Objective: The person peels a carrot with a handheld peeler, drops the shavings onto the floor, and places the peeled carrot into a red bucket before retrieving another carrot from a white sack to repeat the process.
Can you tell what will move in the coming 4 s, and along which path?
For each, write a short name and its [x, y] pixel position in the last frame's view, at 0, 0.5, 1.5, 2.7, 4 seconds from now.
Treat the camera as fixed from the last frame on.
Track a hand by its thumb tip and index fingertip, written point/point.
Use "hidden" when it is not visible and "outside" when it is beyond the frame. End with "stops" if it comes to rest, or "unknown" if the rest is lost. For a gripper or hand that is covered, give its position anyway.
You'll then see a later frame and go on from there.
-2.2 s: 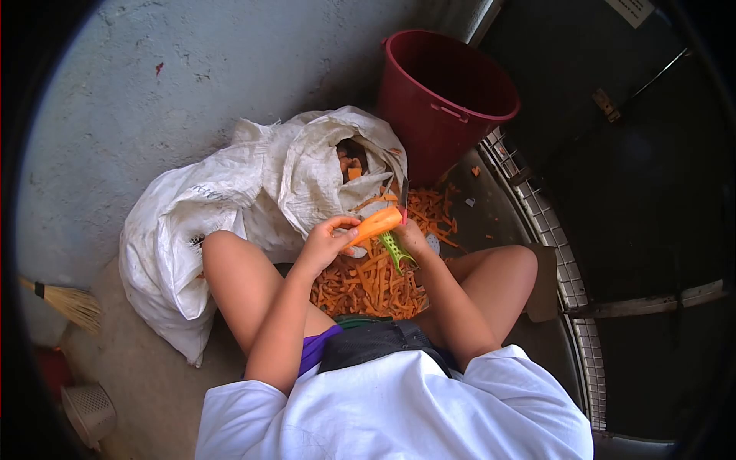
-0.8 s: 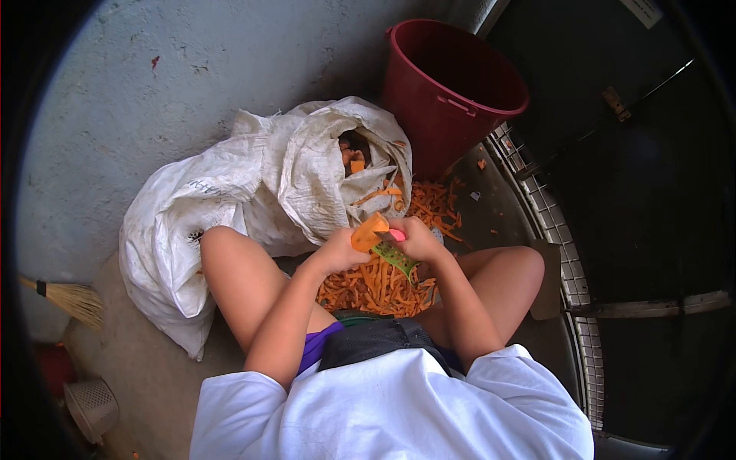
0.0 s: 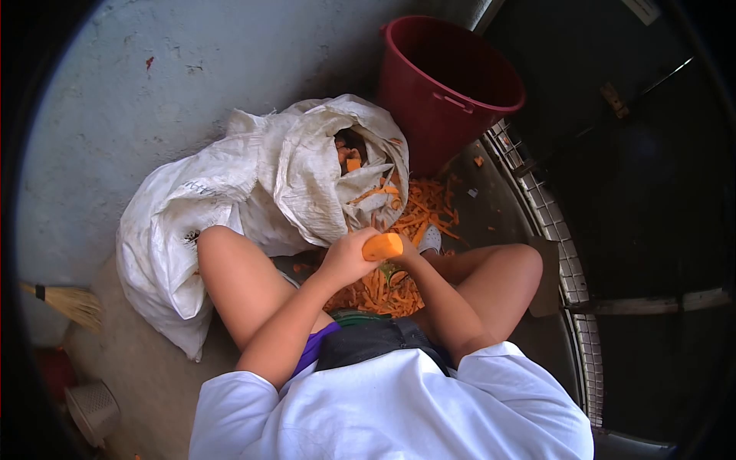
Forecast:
orange carrot: [381, 247] [360, 225] [370, 241] [385, 257] [373, 236]
green peeler: [390, 277] [371, 271] [416, 203] [426, 192] [398, 261]
pink-handled knife: hidden hidden [445, 198] [453, 178] [395, 227]
left hand: [384, 256]/[380, 239] [330, 204]/[366, 205] [360, 227]/[383, 232] [375, 241]/[391, 255] [381, 246]/[372, 235]
right hand: [376, 248]/[378, 247] [364, 250]/[370, 255] [438, 186]/[430, 191] [448, 177]/[444, 184] [396, 238]/[399, 239]

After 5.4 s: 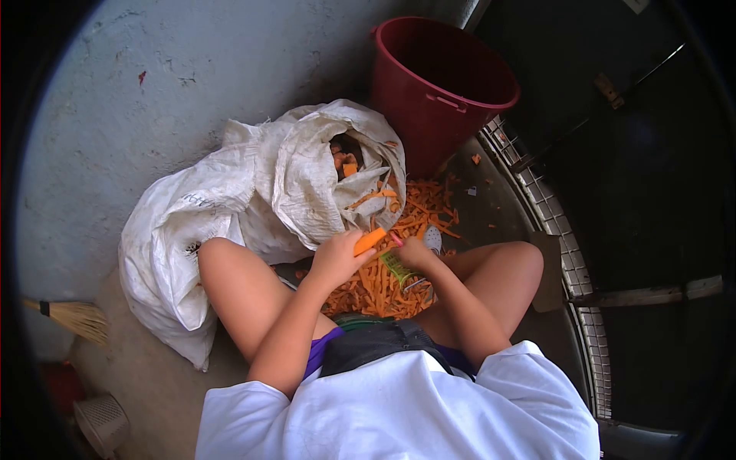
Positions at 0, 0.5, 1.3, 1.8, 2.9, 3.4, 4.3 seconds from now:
orange carrot: [368, 242] [382, 194] hidden hidden hidden hidden hidden
green peeler: [396, 267] [469, 213] [436, 211] [409, 215] [399, 233] [395, 247] [396, 253]
pink-handled knife: [392, 237] [494, 197] [454, 194] [417, 193] [402, 207] [396, 218] [398, 223]
left hand: [371, 252]/[358, 245] [378, 200]/[363, 192] [182, 237]/[179, 229] [170, 238]/[163, 225] [137, 216]/[140, 218] [171, 251]/[167, 248] [177, 218]/[181, 219]
right hand: [392, 250]/[403, 251] [472, 197]/[463, 200] [436, 195]/[433, 203] [405, 198]/[403, 207] [391, 216]/[390, 228] [385, 229]/[385, 237] [388, 234]/[389, 237]

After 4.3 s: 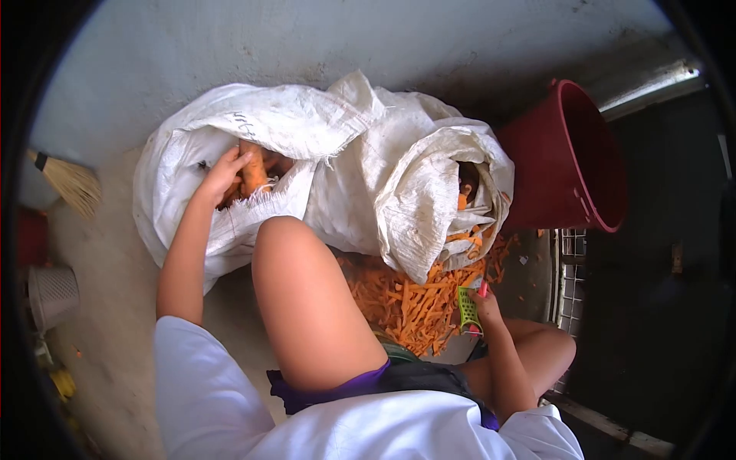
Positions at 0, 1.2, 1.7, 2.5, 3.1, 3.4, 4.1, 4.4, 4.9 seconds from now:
orange carrot: [253, 168] [482, 313] [469, 318] [458, 326] [465, 309] [474, 329] [482, 336] [464, 324] [475, 309]
green peeler: [468, 310] [515, 313] [486, 312] [478, 309] [496, 304] [532, 272] [545, 259] [490, 297] [538, 266]
pink-handled knife: [484, 285] [545, 304] [523, 295] [514, 287] [532, 289] [560, 270] [574, 261] [526, 282] [569, 268]
left hand: [251, 153]/[251, 153] [488, 290]/[499, 307] [476, 289]/[494, 298] [480, 288]/[489, 301] [476, 282]/[490, 294] [486, 306]/[486, 326] [491, 312]/[487, 333] [484, 284]/[491, 303] [481, 294]/[484, 313]
right hand: [471, 290]/[468, 292] [537, 298]/[526, 292] [514, 292]/[504, 294] [504, 290]/[501, 290] [524, 285]/[515, 284] [556, 269]/[548, 269] [568, 259]/[560, 260] [518, 279]/[509, 283] [561, 262]/[551, 265]

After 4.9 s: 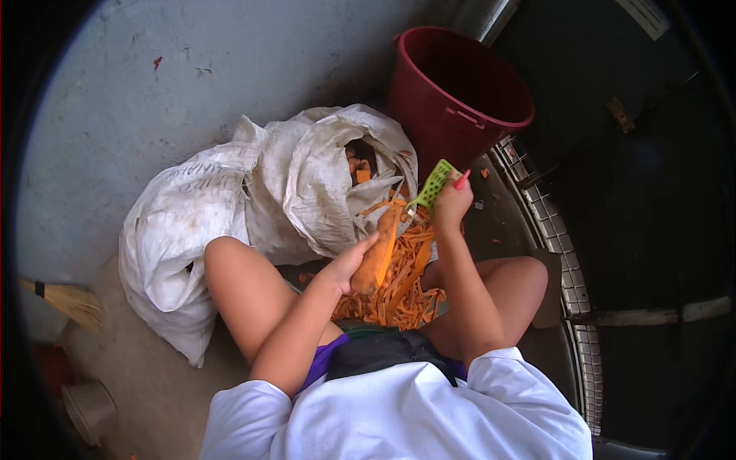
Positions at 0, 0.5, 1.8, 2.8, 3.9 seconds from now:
green peeler: [431, 187] [369, 220] [376, 225] [386, 213] [372, 229]
pink-handled knife: [466, 174] [391, 186] [405, 198] [415, 188] [401, 200]
left hand: [374, 234]/[391, 250] [362, 215]/[381, 223] [369, 222]/[387, 229] [374, 232]/[391, 245] [366, 227]/[382, 230]
right hand: [452, 172]/[446, 181] [382, 192]/[383, 192] [393, 196]/[390, 206] [407, 193]/[407, 193] [386, 198]/[384, 209]

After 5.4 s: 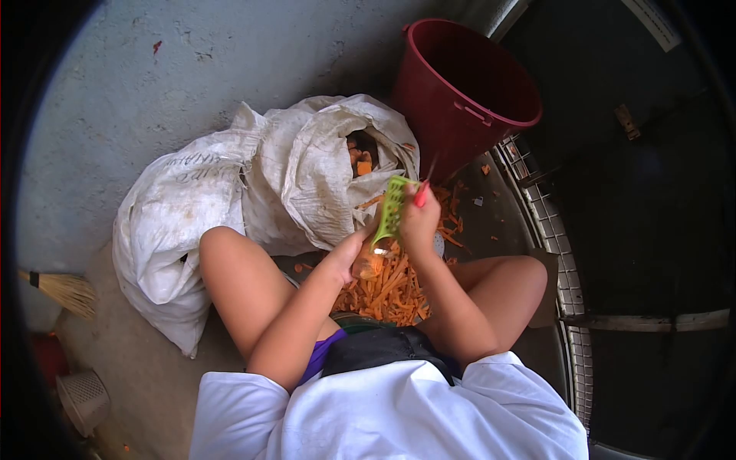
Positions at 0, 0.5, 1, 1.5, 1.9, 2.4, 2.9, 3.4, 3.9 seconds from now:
orange carrot: [370, 252] [387, 254] [370, 256] [380, 243] [374, 243] [373, 256] [376, 255] [384, 239] [375, 238]
green peeler: [390, 213] [433, 181] [375, 230] [434, 175] [460, 187] [376, 228] [388, 208] [449, 181] [418, 234]
pink-handled knife: [425, 185] [463, 167] [406, 200] [466, 162] [498, 193] [406, 198] [416, 184] [476, 167] [419, 206]
left hand: [373, 222]/[389, 233] [381, 238]/[396, 255] [370, 218]/[390, 226] [376, 228]/[391, 245] [372, 226]/[387, 241] [370, 222]/[386, 228] [373, 231]/[386, 243] [390, 238]/[391, 235] [390, 238]/[385, 227]
right hand: [411, 184]/[404, 192] [455, 167]/[453, 173] [391, 201]/[389, 208] [456, 163]/[454, 169] [489, 182]/[479, 184] [392, 196]/[388, 207] [410, 189]/[409, 190] [468, 166]/[464, 173] [421, 214]/[425, 212]

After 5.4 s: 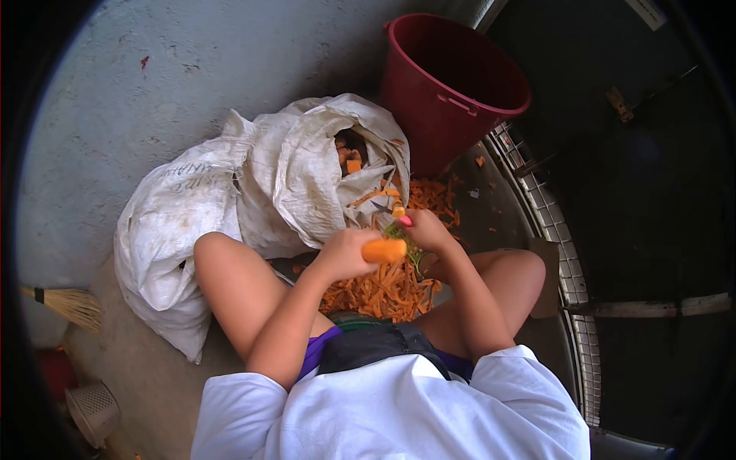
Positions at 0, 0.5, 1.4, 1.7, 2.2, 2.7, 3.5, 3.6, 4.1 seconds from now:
orange carrot: [383, 250] [368, 236] [348, 227] [345, 224] [359, 240] [351, 238] [350, 245] stops
green peeler: [406, 243] [384, 273] [374, 269] [374, 275] [402, 216] [381, 233] [392, 240] [391, 238] [395, 234]
pink-handled knife: [396, 215] [386, 218] [370, 223] [367, 234] [424, 187] [389, 204] [382, 217] [383, 214] [389, 209]
left hand: [378, 262]/[381, 242] [384, 244]/[380, 233] [318, 198]/[344, 198] [329, 199]/[342, 199] [353, 215]/[367, 220] [355, 213]/[361, 212] [364, 222]/[368, 221] stops
right hand: [401, 227]/[403, 225] [369, 250]/[370, 247] [353, 241]/[349, 243] [356, 250]/[360, 254] [407, 192]/[405, 202] [384, 214]/[387, 213] [398, 224]/[398, 220] [398, 222]/[398, 218] [399, 219]/[398, 214]

